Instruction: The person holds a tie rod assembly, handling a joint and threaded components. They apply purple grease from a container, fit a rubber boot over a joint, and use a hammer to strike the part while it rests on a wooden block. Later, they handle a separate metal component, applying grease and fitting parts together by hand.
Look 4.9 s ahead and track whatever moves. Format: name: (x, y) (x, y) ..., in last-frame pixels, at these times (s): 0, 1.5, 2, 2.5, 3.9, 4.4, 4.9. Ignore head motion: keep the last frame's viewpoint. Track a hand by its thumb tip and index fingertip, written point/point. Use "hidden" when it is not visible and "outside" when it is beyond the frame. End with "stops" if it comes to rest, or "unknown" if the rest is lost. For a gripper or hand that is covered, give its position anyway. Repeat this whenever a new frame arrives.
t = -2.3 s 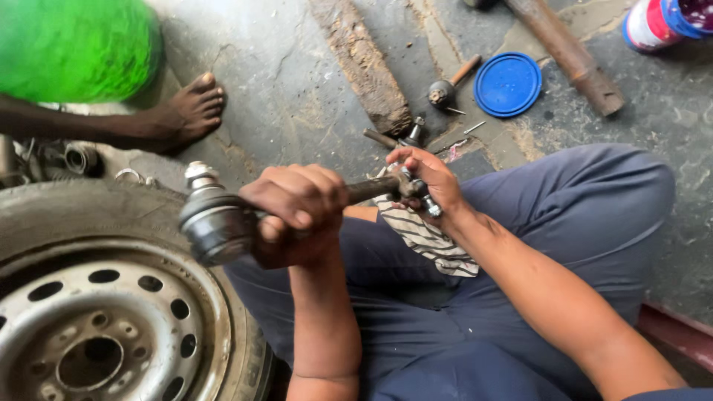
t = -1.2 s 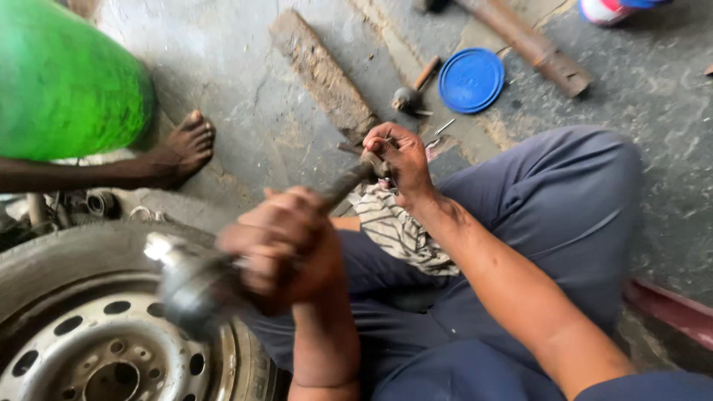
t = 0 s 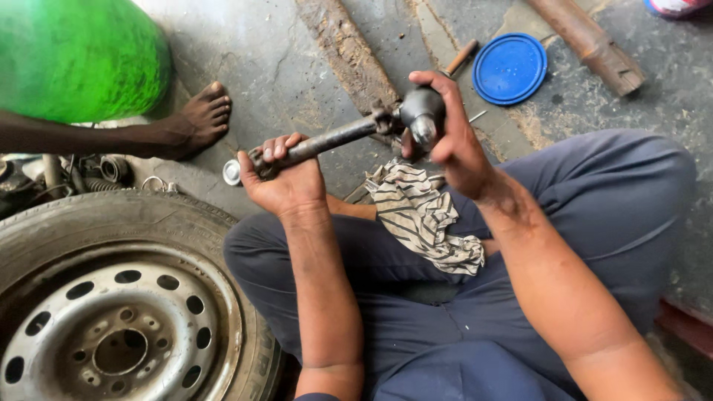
metal tie rod assembly with ball joints: (334, 138) (349, 161) (393, 191) (415, 227) (359, 164) (386, 193) (367, 191)
left hand: (239, 153)/(256, 159) (235, 187)/(274, 156) (384, 231)/(383, 230) (456, 290)/(431, 285) (275, 151)/(293, 167) (345, 261)/(366, 228) (284, 224)/(292, 200)
right hand: (445, 152)/(417, 83) (454, 113)/(453, 125) (466, 102)/(461, 127) (436, 129)/(442, 150) (427, 111)/(437, 126) (453, 78)/(451, 118) (427, 104)/(435, 131)

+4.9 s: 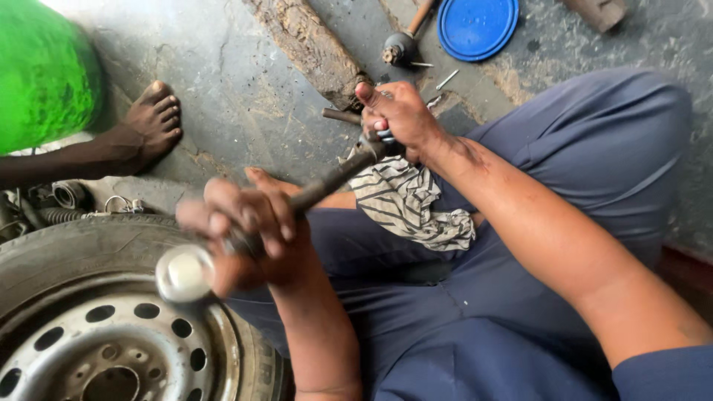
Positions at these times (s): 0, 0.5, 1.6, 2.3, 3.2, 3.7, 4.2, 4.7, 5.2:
metal tie rod assembly with ball joints: (312, 195) (320, 199) (285, 150) (281, 148) (288, 129) (336, 119) (358, 126) (358, 111) (353, 116)
left hand: (213, 258)/(220, 228) (285, 285)/(299, 251) (164, 177)/(195, 167) (174, 178)/(198, 164) (236, 195)/(226, 162) (350, 198)/(316, 175) (446, 218)/(377, 171) (423, 225)/(339, 184) (410, 223)/(341, 187)
right hand: (364, 87)/(380, 114) (365, 99)/(380, 128) (364, 96)/(367, 110) (351, 140)/(346, 77) (397, 80)/(378, 50) (337, 138)/(324, 106) (363, 130)/(349, 103) (377, 144)/(364, 85) (367, 154)/(356, 93)

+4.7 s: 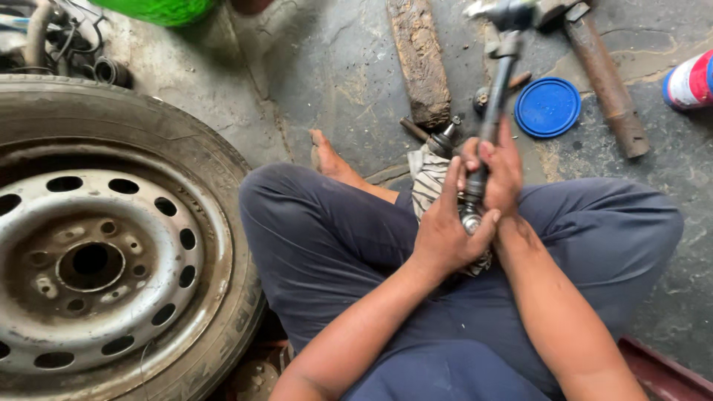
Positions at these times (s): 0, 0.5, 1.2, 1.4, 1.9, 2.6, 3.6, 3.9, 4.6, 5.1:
metal tie rod assembly with ball joints: (491, 117) (486, 118) (460, 126) (455, 136) (472, 139) (466, 137) (493, 130) (486, 143) (501, 141) (495, 155)
left hand: (497, 216)/(451, 157) (484, 212)/(445, 162) (425, 147)/(420, 127) (458, 120)/(464, 122) (478, 122)/(480, 117) (478, 94)/(477, 118) (508, 101)/(500, 120) (501, 101)/(493, 117) (504, 106)/(530, 92) (502, 102)/(535, 90)
right hand: (482, 148)/(490, 106) (476, 150)/(485, 108) (460, 149)/(461, 106) (468, 143)/(457, 118) (491, 174)/(472, 160) (463, 180)/(453, 186) (498, 187)/(477, 174) (491, 173)/(477, 181) (490, 205)/(472, 177) (476, 216)/(458, 184)

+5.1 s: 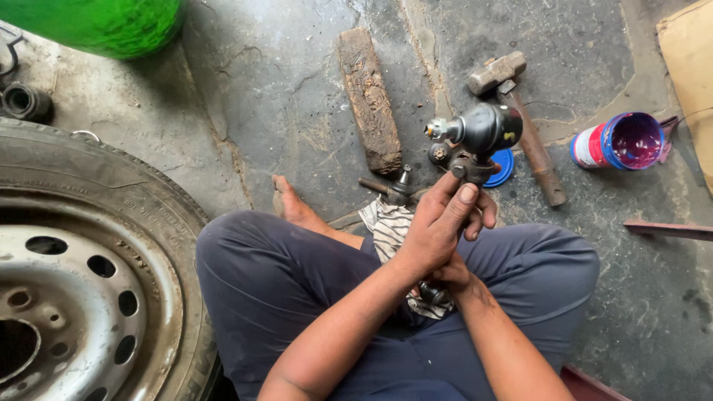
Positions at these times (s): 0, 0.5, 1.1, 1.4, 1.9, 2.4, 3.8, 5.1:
metal tie rod assembly with ball joints: (455, 221) (443, 247) (417, 233) (436, 238) (454, 243) (485, 260) (408, 183) (442, 201)
left hand: (471, 184)/(493, 173) (357, 178)/(429, 117) (397, 147)/(405, 130) (432, 219)/(440, 153) (466, 224)/(465, 182) (511, 242)/(520, 194) (392, 162)/(408, 137) (444, 213)/(417, 182)
right hand: (435, 273)/(415, 241) (428, 315)/(431, 303) (393, 285)/(404, 268) (409, 297)/(422, 283) (429, 302)/(436, 285) (473, 316)/(464, 315) (416, 198)/(403, 203) (459, 203)/(463, 194)

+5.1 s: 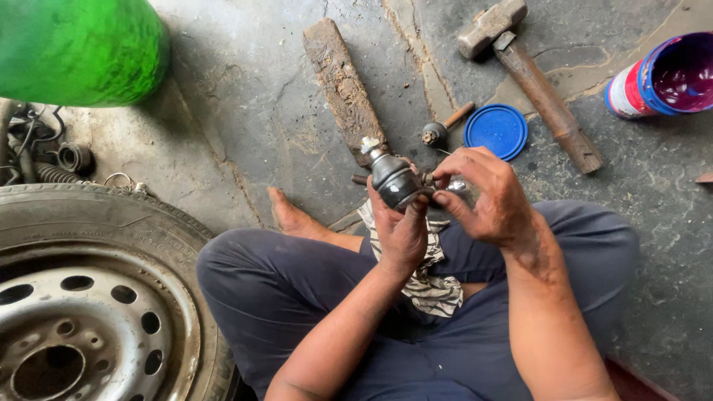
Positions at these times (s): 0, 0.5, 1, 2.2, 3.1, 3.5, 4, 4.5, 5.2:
metal tie rod assembly with ball joints: (421, 186) (430, 192) (438, 189) (435, 191) (453, 181) (464, 160) (458, 161) (461, 165) (451, 167)
left hand: (422, 201)/(399, 167) (438, 203)/(406, 175) (446, 200)/(415, 180) (440, 198)/(413, 175) (440, 162)/(462, 175) (433, 139)/(473, 114) (430, 135)/(471, 130) (431, 143)/(464, 115) (420, 141)/(470, 129)
right hand: (436, 188)/(442, 176) (436, 178)/(443, 184) (440, 174)/(442, 180) (441, 184)/(446, 182) (471, 168)/(469, 162) (496, 136)/(497, 144) (479, 142)/(490, 140) (485, 133)/(479, 133) (475, 135)/(469, 134)

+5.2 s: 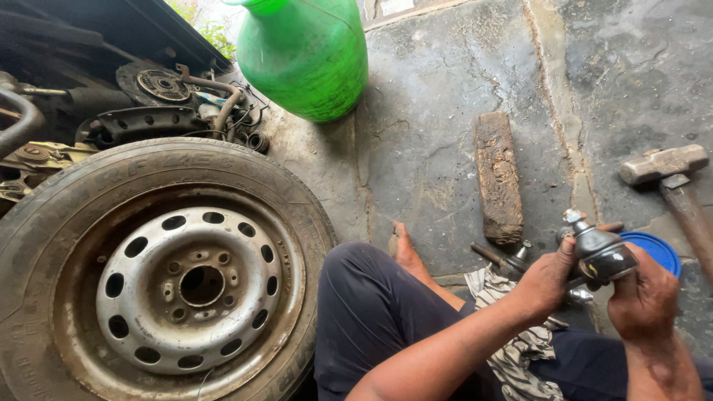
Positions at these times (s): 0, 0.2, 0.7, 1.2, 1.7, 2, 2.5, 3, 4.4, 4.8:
metal tie rod assembly with ball joints: (582, 273) (585, 269) (538, 251) (500, 238) (497, 247) (478, 239) (475, 245) (482, 251) (523, 242) hidden
left hand: (568, 237)/(610, 250) (566, 247)/(604, 262) (530, 240)/(551, 239) (409, 218)/(466, 232) (407, 227)/(472, 249) (391, 210)/(442, 234) (414, 200)/(449, 204) (455, 187)/(476, 223) (556, 248)/(552, 270) (689, 266)/(692, 229)
right hand: (617, 255)/(606, 254) (618, 253)/(611, 247) (633, 267)/(611, 244) (606, 296)/(598, 245) (625, 276)/(581, 249) (601, 283)/(564, 254) (541, 302)/(551, 245) (478, 361)/(476, 302) (499, 316)/(517, 274) (532, 304)/(527, 271)

